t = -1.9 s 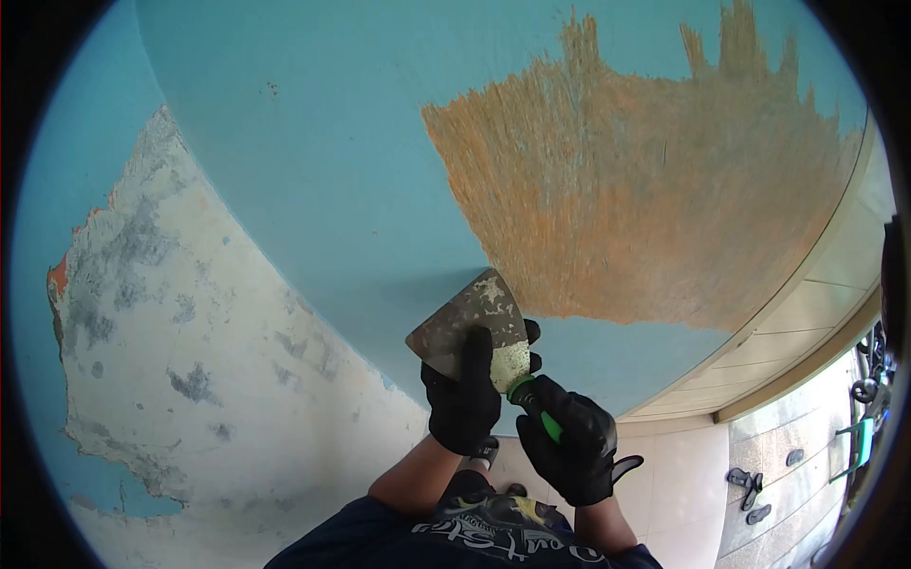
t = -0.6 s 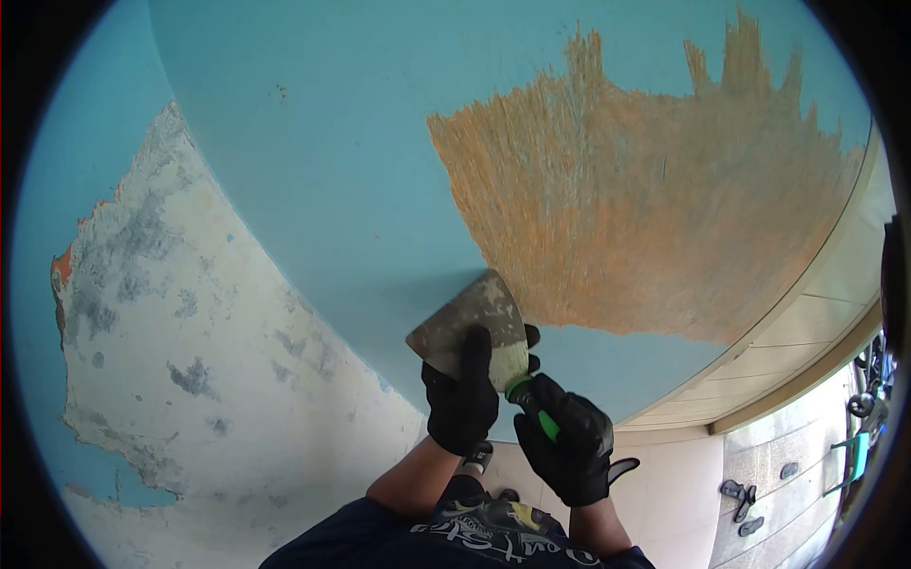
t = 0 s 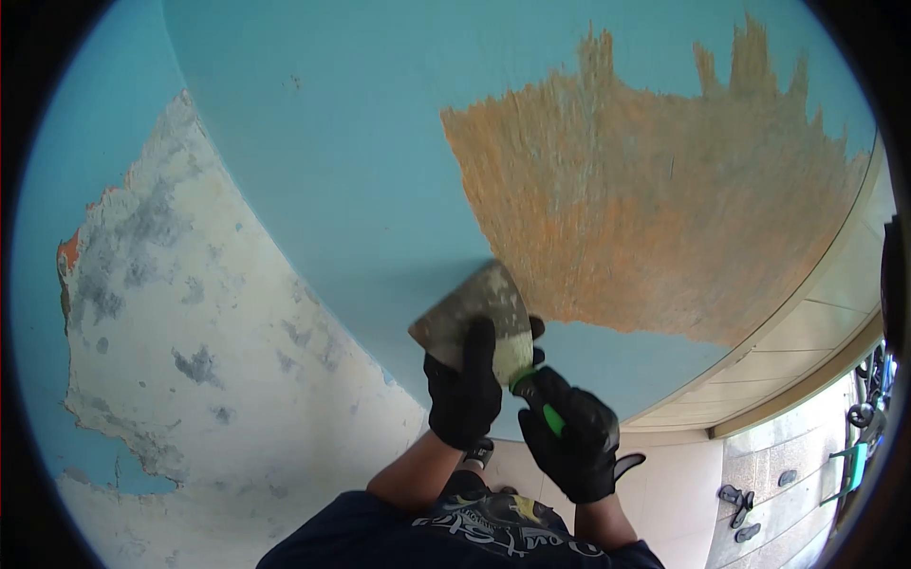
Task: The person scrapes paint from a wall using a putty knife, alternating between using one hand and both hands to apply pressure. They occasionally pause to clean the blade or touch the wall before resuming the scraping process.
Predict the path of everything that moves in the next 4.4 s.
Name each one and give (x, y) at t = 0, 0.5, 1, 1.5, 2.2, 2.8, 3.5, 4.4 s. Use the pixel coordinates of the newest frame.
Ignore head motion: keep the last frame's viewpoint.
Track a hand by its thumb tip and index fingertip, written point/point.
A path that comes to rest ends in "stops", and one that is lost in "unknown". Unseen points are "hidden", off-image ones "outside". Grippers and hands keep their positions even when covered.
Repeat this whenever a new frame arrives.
putty knife with green and black handle: (503, 340) (507, 348) (501, 336) (497, 321) (557, 460) (581, 481) (577, 480) (559, 460)
left hand: (484, 325)/(497, 310) (489, 333)/(504, 317) (481, 320)/(499, 301) (475, 301)/(495, 285) (552, 467)/(563, 444) (560, 487)/(575, 476) (563, 496)/(565, 482) (533, 463)/(532, 446)
right hand: (531, 423)/(543, 383) (535, 421)/(544, 377) (534, 411)/(544, 362) (527, 402)/(540, 349) (570, 512)/(582, 481) (589, 531)/(601, 505) (584, 524)/(594, 500) (575, 505)/(585, 481)

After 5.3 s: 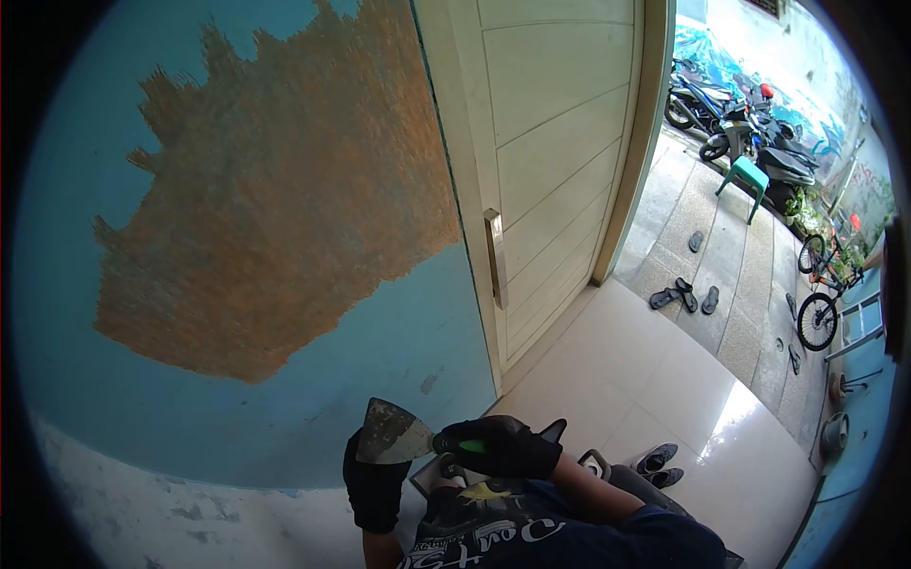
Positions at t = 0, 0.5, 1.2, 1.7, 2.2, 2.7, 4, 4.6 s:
putty knife with green and black handle: (416, 440) (415, 437) (416, 438) (418, 440) (421, 441) (428, 439) (286, 414) (292, 410)
left hand: (409, 454)/(376, 430) (408, 459)/(389, 440) (422, 460)/(407, 445) (424, 462)/(412, 445) (428, 463)/(417, 447) (439, 460)/(424, 443) (292, 423)/(271, 410) (284, 419)/(277, 404)
right hand: (460, 455)/(448, 433) (460, 450)/(447, 430) (465, 449)/(449, 431) (464, 455)/(450, 436) (467, 457)/(454, 437) (474, 456)/(458, 437) (363, 428)/(333, 403) (361, 429)/(333, 402)

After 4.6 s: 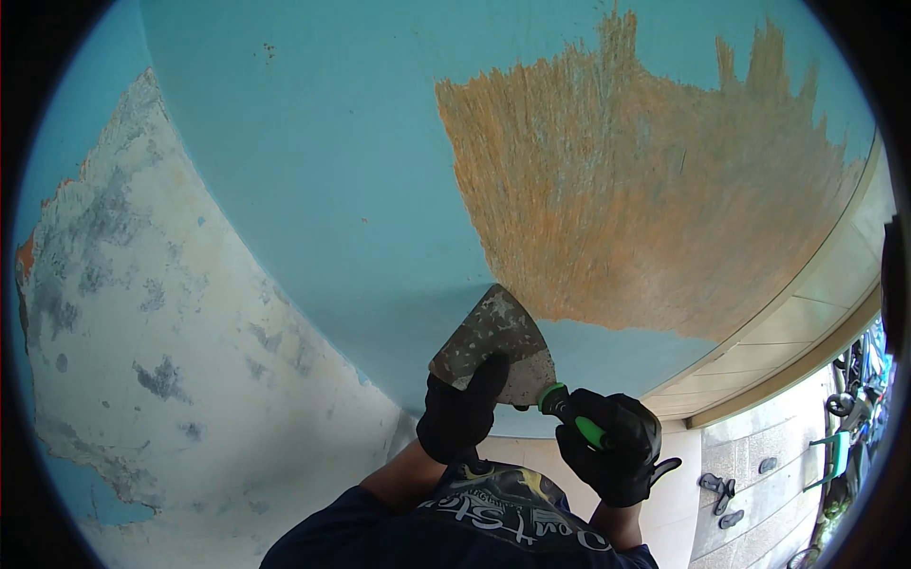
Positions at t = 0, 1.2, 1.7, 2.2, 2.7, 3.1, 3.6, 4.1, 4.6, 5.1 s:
left hand: (500, 363)/(499, 342) (512, 366)/(501, 339) (512, 362)/(488, 316) (504, 360)/(494, 335) (497, 350)/(491, 330) (508, 351)/(495, 321) (507, 381)/(484, 332) (497, 345)/(491, 328) (500, 368)/(484, 340) (489, 336)/(486, 319)
right hand: (567, 432)/(578, 399) (560, 429)/(580, 397) (559, 420)/(578, 390) (553, 430)/(575, 402) (553, 423)/(574, 394) (550, 422)/(572, 393) (546, 429)/(567, 398) (546, 411)/(565, 380) (546, 437)/(567, 402) (547, 412)/(567, 382)

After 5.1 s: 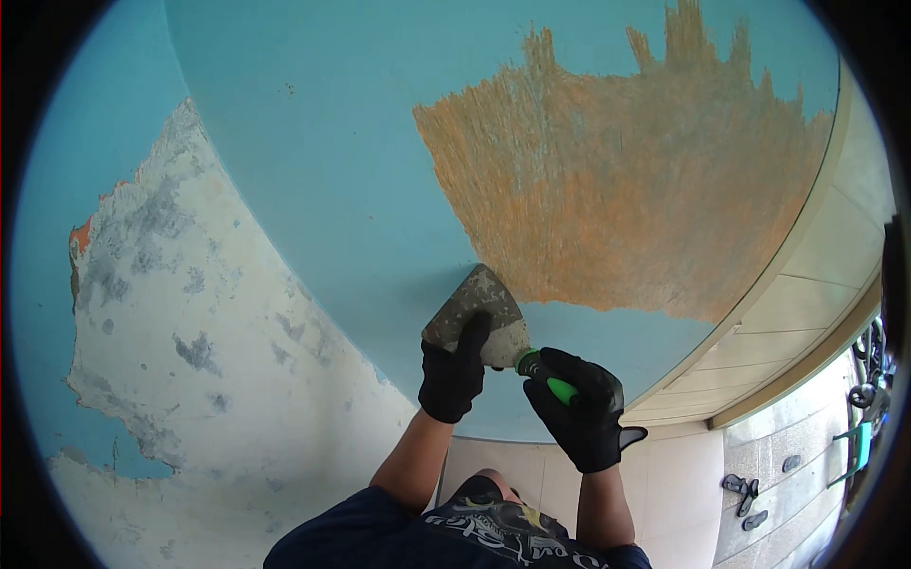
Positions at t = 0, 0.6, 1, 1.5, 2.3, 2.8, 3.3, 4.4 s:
putty knife with green and black handle: (500, 333) (499, 353) (499, 338) (491, 352) (497, 338) (491, 365) (490, 340) (498, 346)
left hand: (481, 316)/(480, 303) (486, 342)/(475, 320) (475, 318)/(475, 306) (474, 339)/(463, 321) (488, 327)/(478, 308) (475, 345)/(472, 333) (478, 339)/(477, 321) (488, 362)/(485, 317)
right hand: (534, 383)/(550, 353) (531, 413)/(550, 379) (533, 392)/(550, 360) (530, 410)/(546, 377) (535, 394)/(550, 363) (527, 424)/(552, 377) (500, 410)/(516, 324) (521, 404)/(525, 372)

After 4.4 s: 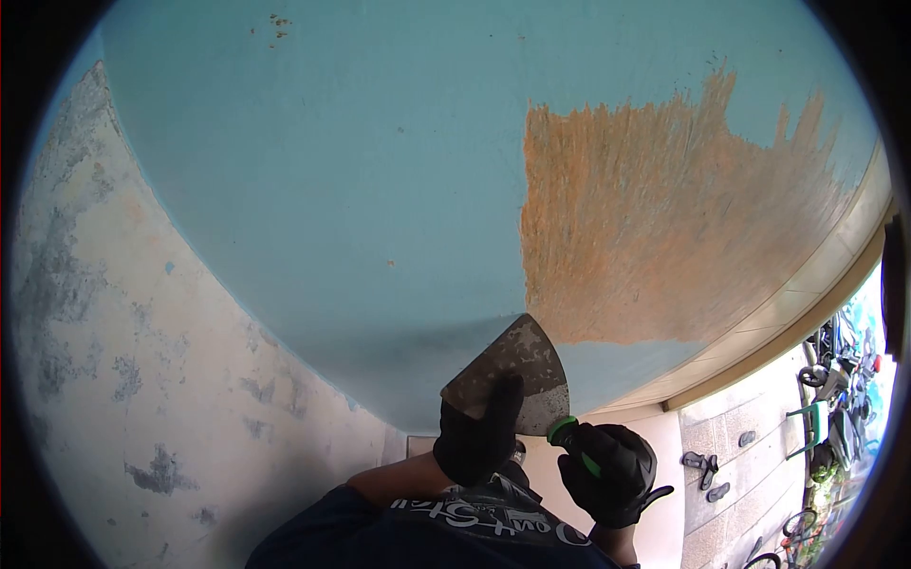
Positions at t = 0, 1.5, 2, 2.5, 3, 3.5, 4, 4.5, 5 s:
putty knife with green and black handle: (532, 398) (522, 385) (516, 378) (517, 377) (521, 381) (526, 373) (524, 373) (521, 370) (529, 369)
left hand: (513, 411)/(518, 369) (506, 367)/(495, 356) (508, 382)/(492, 354) (508, 385)/(490, 356) (511, 375)/(493, 350) (516, 381)/(501, 348) (511, 376)/(487, 346) (509, 366)/(498, 353) (508, 351)/(511, 357)
right hand: (562, 456)/(574, 430) (550, 460)/(562, 433) (543, 458)/(556, 428) (547, 461)/(561, 429) (551, 458)/(562, 425) (561, 451)/(570, 417) stops

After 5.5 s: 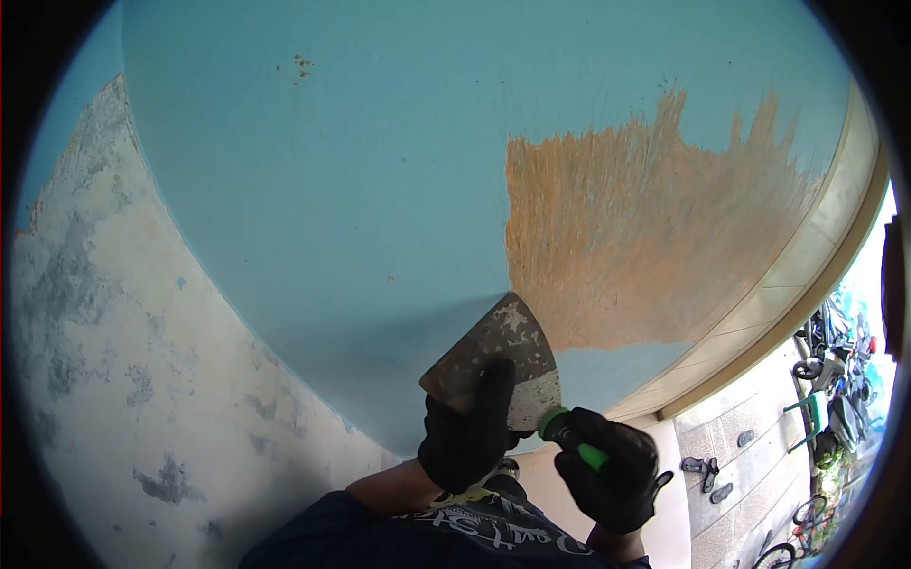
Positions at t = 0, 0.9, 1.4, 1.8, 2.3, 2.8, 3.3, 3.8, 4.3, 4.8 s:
putty knife with green and black handle: (525, 385) (524, 383) (516, 383) (520, 388) (492, 429) (478, 474) (488, 504) (442, 520) (444, 518) (441, 505)
left hand: (541, 404)/(508, 362) (519, 373)/(503, 356) (511, 362)/(486, 332) (507, 359)/(503, 349) (477, 407)/(467, 397) (466, 447)/(486, 447) (489, 494)/(501, 490) (453, 515)/(450, 514) (457, 515)/(455, 511) (449, 500)/(449, 501)
right hand: (558, 463)/(572, 421) (559, 455)/(570, 411) (550, 453)/(566, 407) (554, 452)/(569, 404) (572, 489)/(570, 421) (550, 517)/(551, 482) (594, 514)/(562, 527) (599, 515)/(572, 525) (591, 506)/(565, 528) (557, 534)/(564, 515)

